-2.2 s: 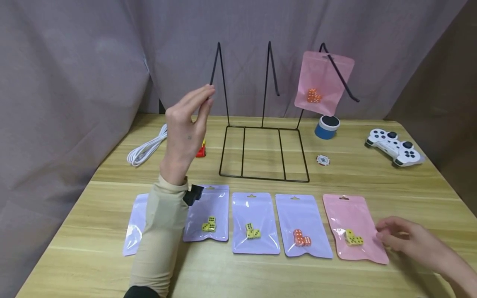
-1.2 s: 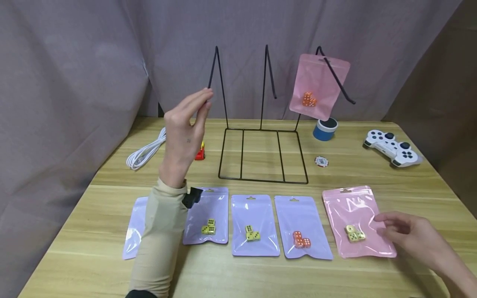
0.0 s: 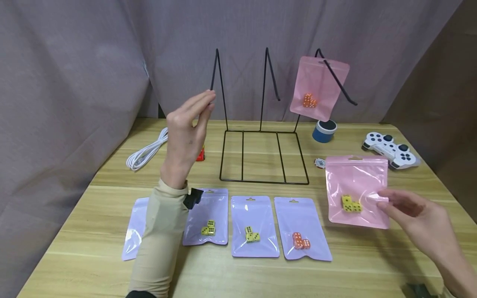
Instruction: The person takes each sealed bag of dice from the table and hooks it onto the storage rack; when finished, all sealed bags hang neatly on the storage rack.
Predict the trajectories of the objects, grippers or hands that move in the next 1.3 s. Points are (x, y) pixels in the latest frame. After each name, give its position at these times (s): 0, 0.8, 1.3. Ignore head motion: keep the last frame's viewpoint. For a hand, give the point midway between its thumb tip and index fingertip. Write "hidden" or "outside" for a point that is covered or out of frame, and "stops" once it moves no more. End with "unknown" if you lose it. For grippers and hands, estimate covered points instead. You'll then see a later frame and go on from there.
pink bag with yellow dice: (357, 191) (360, 170) (355, 161)
right hand: (385, 198) (389, 181) (385, 173)

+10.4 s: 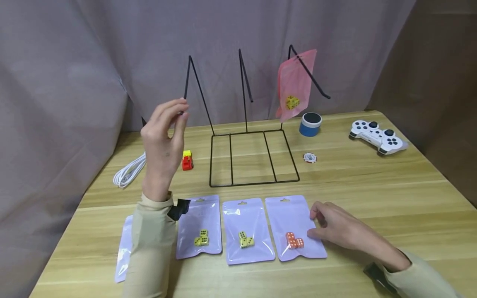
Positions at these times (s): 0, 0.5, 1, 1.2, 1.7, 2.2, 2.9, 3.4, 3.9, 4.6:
lavender bag with orange dice: (294, 228) (292, 228) (296, 223) (297, 216) (294, 207) (290, 199) (284, 192) (276, 181) (269, 167) (262, 148)
right hand: (316, 226) (316, 225) (318, 221) (317, 215) (316, 208) (313, 202) (310, 198) (303, 189) (298, 176) (290, 155)

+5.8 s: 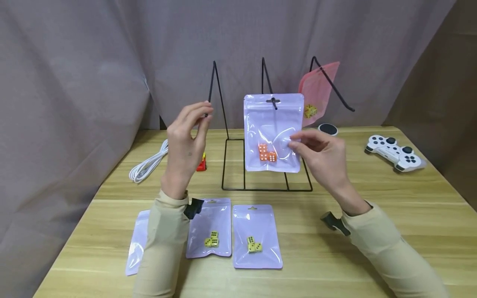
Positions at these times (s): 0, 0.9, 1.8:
lavender bag with orange dice: (274, 133) (274, 122) (269, 107)
right hand: (297, 141) (297, 129) (292, 113)

